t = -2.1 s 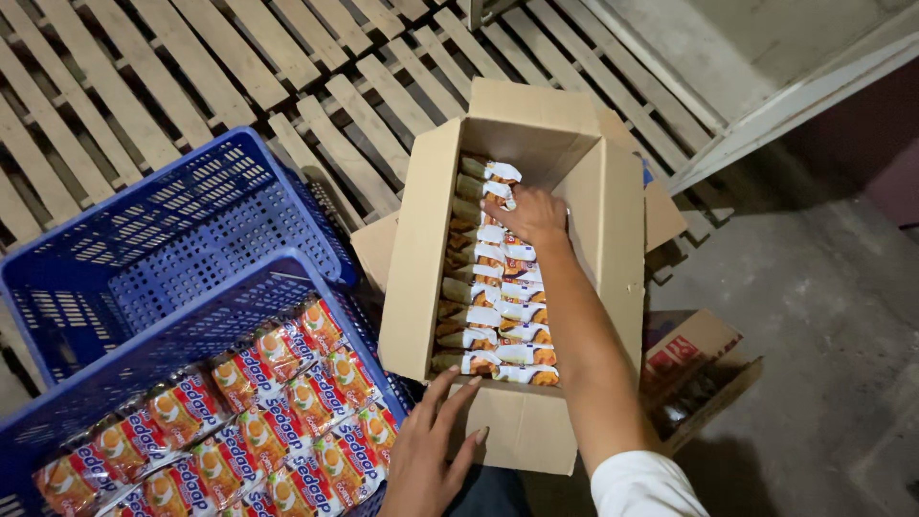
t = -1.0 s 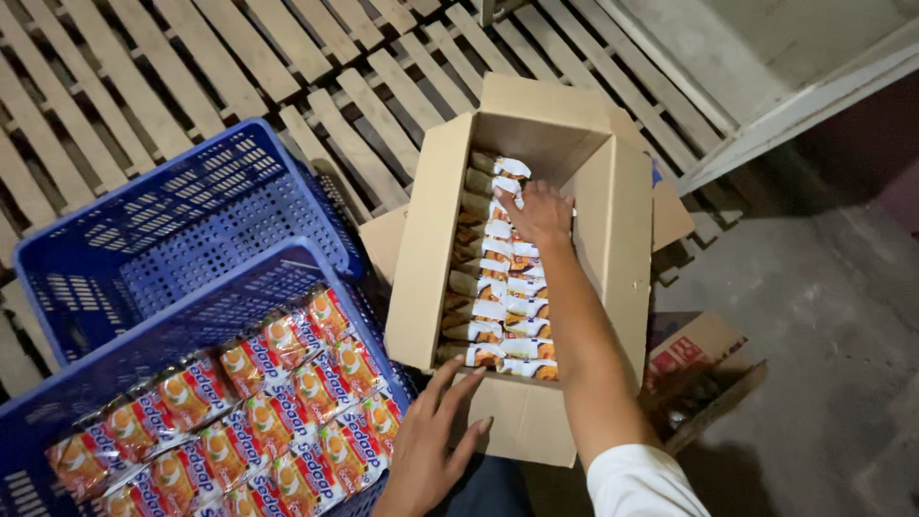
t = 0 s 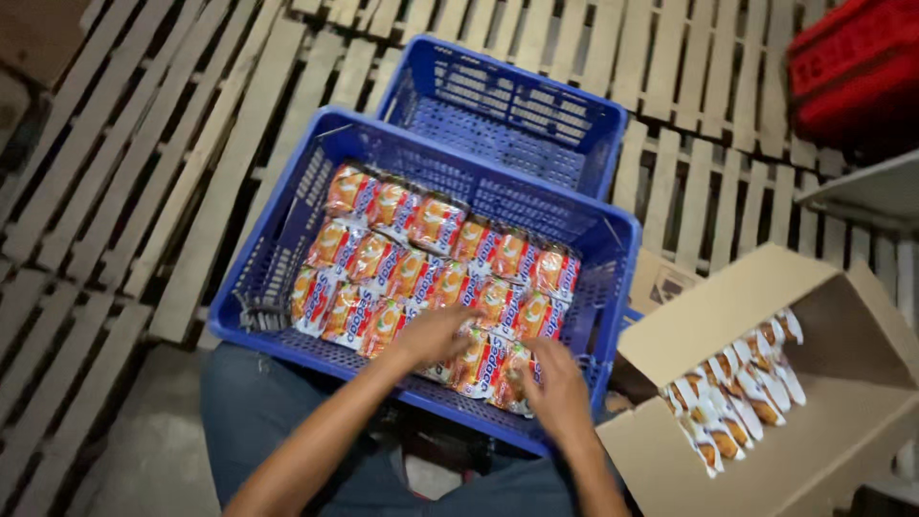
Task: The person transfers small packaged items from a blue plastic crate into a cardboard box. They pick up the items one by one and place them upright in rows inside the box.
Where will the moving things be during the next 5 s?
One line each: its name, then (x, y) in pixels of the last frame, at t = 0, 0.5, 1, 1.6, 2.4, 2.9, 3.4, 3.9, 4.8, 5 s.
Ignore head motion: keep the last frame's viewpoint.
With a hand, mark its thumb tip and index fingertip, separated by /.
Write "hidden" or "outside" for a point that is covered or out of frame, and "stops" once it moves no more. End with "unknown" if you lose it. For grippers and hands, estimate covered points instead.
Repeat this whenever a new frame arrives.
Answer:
red and white Sedaap noodle packet: (438, 225) (438, 225) (443, 228) (443, 279) (619, 382) (819, 410) (849, 365) (818, 360) (836, 367) (836, 367)
left hand: (475, 342)/(485, 316) (455, 234)/(434, 202) (463, 251)/(441, 210) (452, 240)/(426, 234) (621, 328)/(624, 334) (688, 435)/(712, 403) (688, 453)/(712, 425) (675, 451)/(691, 421) stops
right hand: (521, 362)/(524, 344) (507, 371)/(515, 362) (506, 370)/(512, 359) (508, 369)/(513, 356) (579, 427)/(618, 379) (836, 425)/(824, 414) (821, 342)/(841, 354) (792, 326)/(794, 343) (767, 329)/(817, 343) (767, 331)/(814, 341)

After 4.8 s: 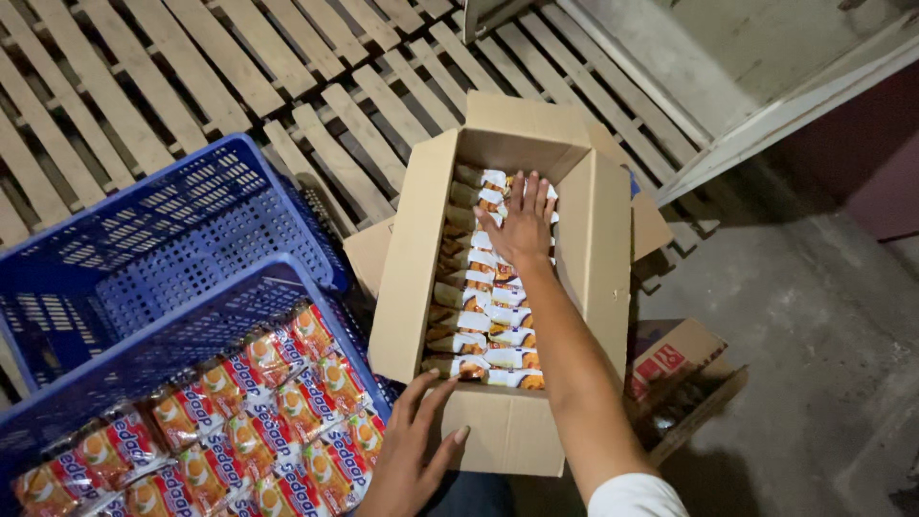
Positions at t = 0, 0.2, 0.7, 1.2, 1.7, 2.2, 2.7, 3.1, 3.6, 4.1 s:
left hand: (462, 429)/(456, 378) (462, 429)/(458, 379) (462, 431)/(456, 380) (472, 438)/(461, 381) (471, 438)/(456, 380) (481, 444)/(468, 383) (481, 439)/(466, 381) stops
right hand: (478, 208)/(523, 174) (482, 208)/(521, 175) (482, 214)/(521, 179) (488, 233)/(518, 202) (486, 253)/(521, 226) (472, 299)/(506, 260) (515, 293)/(516, 278) (522, 370)/(510, 336) (513, 368)/(506, 336) (519, 345)/(533, 331)

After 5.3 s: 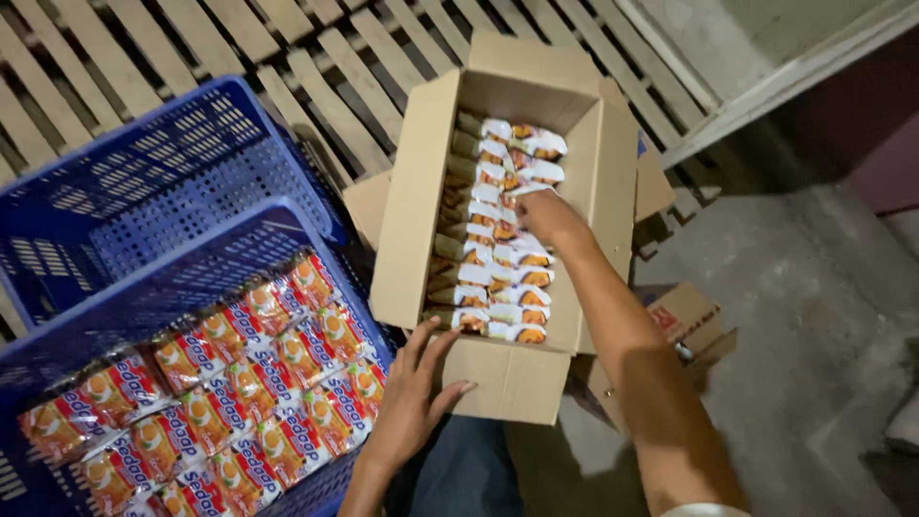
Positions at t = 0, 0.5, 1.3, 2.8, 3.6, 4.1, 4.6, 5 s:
red and white Sedaap noodle packet: (122, 389) (122, 389) (122, 389) (122, 389) (132, 372) (112, 396) (197, 446) (302, 447)
left hand: (468, 383)/(458, 332) (468, 380)/(460, 331) (466, 380)/(458, 331) (196, 474)/(185, 443) (176, 361)/(112, 359) (174, 384)/(112, 374) (153, 437)/(155, 433) (259, 413)/(296, 394)
right hand: (525, 224)/(523, 221) (519, 163)/(523, 168) (494, 156)/(537, 133) (321, 459)/(332, 441) (336, 452)/(338, 436) (331, 457)/(337, 439) (305, 465)/(296, 434) (309, 507)/(281, 457)

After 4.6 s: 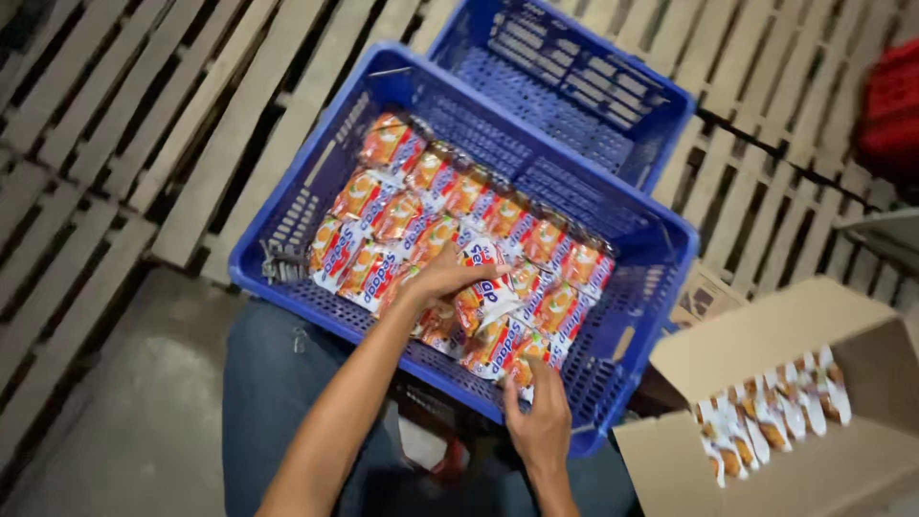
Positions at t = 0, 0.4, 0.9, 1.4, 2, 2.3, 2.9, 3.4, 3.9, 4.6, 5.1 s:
red and white Sedaap noodle packet: (485, 289) (553, 383) (744, 454) (748, 496) (730, 496) (741, 501) (727, 498) (748, 503) outside stops
left hand: (507, 267)/(449, 237) (580, 341)/(556, 337) (667, 409)/(660, 401) (645, 460)/(645, 437) (644, 461)/(644, 444) (641, 461)/(640, 442) (641, 461)/(641, 442) (640, 451)/(653, 420) (490, 330)/(490, 310) (417, 189)/(394, 150) (434, 163)/(407, 127)
right hand: (510, 379)/(528, 357) (512, 416)/(541, 372) (777, 485)/(763, 471) (726, 467)/(719, 481) (722, 471)/(706, 475) (724, 473)/(741, 466) (692, 478)/(711, 473) (760, 494)/(783, 481) (536, 419)/(536, 402) (534, 395)/(540, 391) unknown

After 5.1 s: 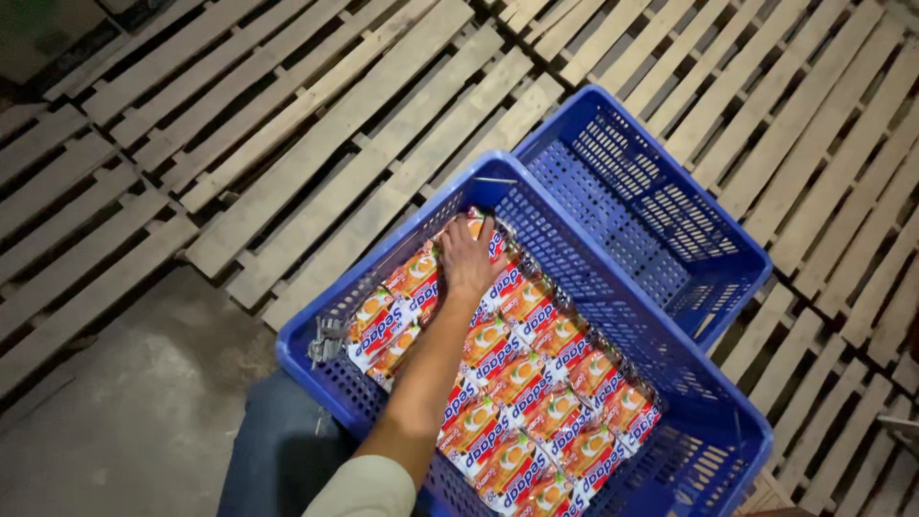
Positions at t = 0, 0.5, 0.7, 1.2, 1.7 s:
red and white Sedaap noodle packet: (478, 237) (527, 318) (570, 391) outside outside
left hand: (504, 257)/(489, 217) (550, 290)/(538, 279) (571, 365)/(553, 341) outside outside

